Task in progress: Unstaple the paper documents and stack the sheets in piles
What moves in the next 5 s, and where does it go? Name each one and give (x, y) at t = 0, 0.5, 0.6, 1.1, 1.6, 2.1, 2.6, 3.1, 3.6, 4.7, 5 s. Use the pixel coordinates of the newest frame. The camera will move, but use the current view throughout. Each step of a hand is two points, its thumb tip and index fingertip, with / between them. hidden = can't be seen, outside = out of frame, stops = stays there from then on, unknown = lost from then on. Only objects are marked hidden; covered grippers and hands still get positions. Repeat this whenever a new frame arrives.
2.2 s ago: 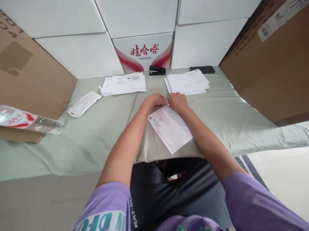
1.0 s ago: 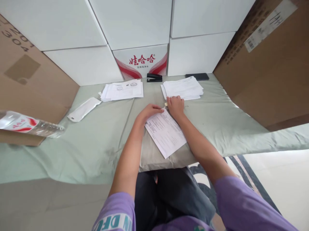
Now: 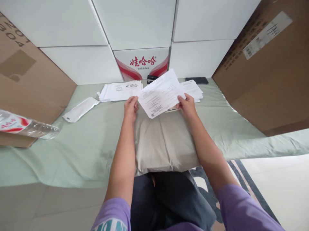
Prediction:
printed white paper document: (160, 94) (187, 87) (186, 89) (184, 90) stops
white paper document with round stamps: (125, 90) (125, 90) (125, 90) (125, 90) (125, 90) (125, 90) (127, 90) (129, 82) (155, 97) (153, 95) (152, 105)
left hand: (139, 95)/(138, 99) (143, 99)/(144, 100) (143, 99)/(144, 100) (143, 99)/(144, 101) (140, 99)/(141, 101) (138, 101)/(137, 93) (129, 95)/(130, 95) (126, 89)/(123, 87) (154, 111)/(155, 108) (153, 111)/(156, 103) (141, 102)/(139, 96)
right hand: (176, 95)/(178, 98) (199, 92)/(203, 95) (198, 92)/(202, 94) (198, 89)/(202, 88) (197, 94)/(207, 88) (196, 94)/(204, 87) (195, 94)/(200, 88) (186, 93)/(186, 89) (148, 116)/(149, 107) (158, 107)/(157, 106) (163, 105)/(161, 102)

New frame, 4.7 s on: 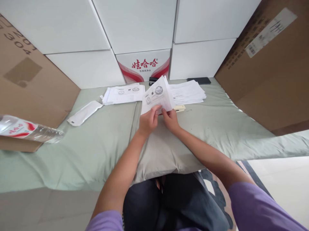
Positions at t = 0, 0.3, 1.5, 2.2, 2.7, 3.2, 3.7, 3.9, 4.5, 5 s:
white paper document with round stamps: (157, 97) (155, 107) (150, 109) (151, 109) (155, 108) (155, 114) (169, 136) (173, 134) stops
left hand: (156, 112)/(159, 104) (145, 104)/(142, 98) (118, 101)/(139, 102) (141, 107)/(142, 102) (147, 109)/(146, 104) (146, 112)/(145, 109) (155, 123)/(154, 123) (156, 125)/(155, 126) (157, 124)/(158, 118) (157, 123)/(159, 118)
right hand: (162, 108)/(160, 108) (166, 106)/(164, 103) (166, 108)/(165, 110) (166, 109)/(164, 109) (169, 111)/(166, 110) (173, 101)/(167, 104) (172, 124)/(175, 125) (176, 122)/(179, 123) (178, 122)/(182, 124) (179, 96)/(181, 101)

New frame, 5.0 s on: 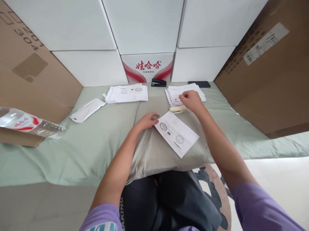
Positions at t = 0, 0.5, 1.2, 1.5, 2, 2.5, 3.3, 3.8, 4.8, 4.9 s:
white paper document with round stamps: (176, 133) (175, 133) (174, 134) (174, 133) (174, 134) (174, 134) (170, 133) (161, 120) (164, 79) (184, 77)
small cream stapler: (178, 109) (172, 110) (171, 110) (170, 110) (171, 110) (174, 109) (172, 110) (178, 109) stops
left hand: (159, 122)/(160, 118) (159, 122)/(161, 118) (159, 124)/(161, 120) (159, 124)/(161, 121) (159, 124)/(161, 121) (159, 124)/(161, 121) (158, 122)/(159, 121) (144, 113)/(144, 113) (138, 100)/(133, 102) (138, 101)/(133, 102)
right hand: (181, 97)/(183, 102) (168, 101)/(170, 106) (170, 99)/(171, 105) (169, 99)/(171, 104) (169, 100)/(170, 105) (168, 101)/(169, 105) (171, 97)/(170, 102) (174, 94)/(172, 100) (172, 91)/(172, 97) (190, 89)/(189, 93)

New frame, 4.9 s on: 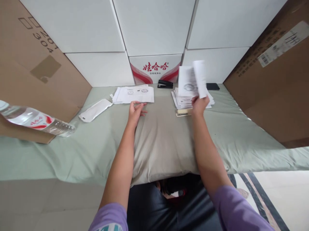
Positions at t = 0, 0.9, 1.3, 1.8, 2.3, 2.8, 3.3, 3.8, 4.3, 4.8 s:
white paper document with round stamps: (192, 80) (194, 95) stops
white paper document with round stamps: (136, 94) (136, 94) (136, 94) (136, 94) (136, 94) (136, 94) (137, 93) (144, 97) (153, 102) (152, 97)
left hand: (144, 103)/(139, 104) (145, 105)/(141, 106) (146, 106)/(142, 106) (146, 106)/(142, 106) (146, 106)/(143, 106) (146, 108)/(144, 108) (146, 103)/(145, 98) (152, 101)/(151, 103) (159, 111)/(160, 112) (138, 102)/(131, 99)
right hand: (197, 92)/(196, 96) (195, 100)/(200, 100) (195, 99)/(200, 99) (192, 97)/(197, 99) (193, 99)/(197, 99) (195, 96)/(196, 100) (153, 116)/(154, 120) (156, 107)/(156, 110) (160, 105)/(162, 106) (164, 104)/(164, 102)

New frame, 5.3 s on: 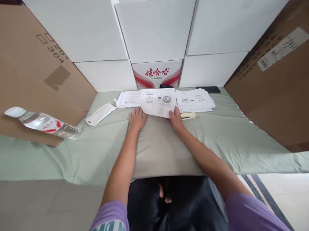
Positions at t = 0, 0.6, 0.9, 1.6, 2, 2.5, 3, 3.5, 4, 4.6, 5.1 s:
white paper document with round stamps: (158, 102) (157, 103) (156, 103) (155, 103) (153, 103) (156, 107) (154, 113) (157, 113) (157, 118) (159, 125) (158, 122)
small cream stapler: (188, 116) (188, 116) (188, 116) (188, 116) (188, 116) (188, 116) (188, 116) (188, 116) (181, 116) (178, 117) (177, 118)
left hand: (146, 114)/(143, 108) (141, 113)/(138, 109) (141, 113)/(138, 109) (140, 113)/(141, 112) (140, 114)/(138, 109) (143, 117)/(142, 114) (141, 112)/(140, 109) (148, 116)/(147, 112) (147, 117)/(146, 114) (148, 118)/(148, 118) (146, 117)/(147, 117)
right hand: (169, 110)/(169, 107) (168, 113)/(167, 109) (167, 114)/(166, 111) (166, 114)/(164, 111) (167, 114)/(163, 111) (169, 114)/(169, 111) (170, 112)/(170, 112) (171, 110)/(168, 109) (184, 108)/(181, 110) (178, 106)/(177, 112) (178, 106)/(177, 112)

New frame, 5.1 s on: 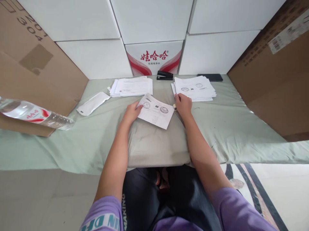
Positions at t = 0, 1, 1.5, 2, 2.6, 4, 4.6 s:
white paper document with round stamps: (155, 112) (157, 111) (156, 114) (152, 111) (151, 112) (154, 110) (156, 103)
small cream stapler: (176, 107) (175, 106) (175, 107) hidden hidden (177, 105) (186, 104)
left hand: (143, 106)/(144, 106) (143, 106)/(145, 106) (156, 104)/(158, 101) (173, 107)/(173, 107) (173, 109)/(173, 108) (168, 100)/(168, 99) (146, 90)/(148, 89)
right hand: (176, 94)/(176, 101) (177, 97)/(175, 98) (179, 100)/(174, 100) (177, 102)/(174, 101) (176, 102)/(173, 102) (182, 96)/(177, 93) (165, 105)/(161, 105)

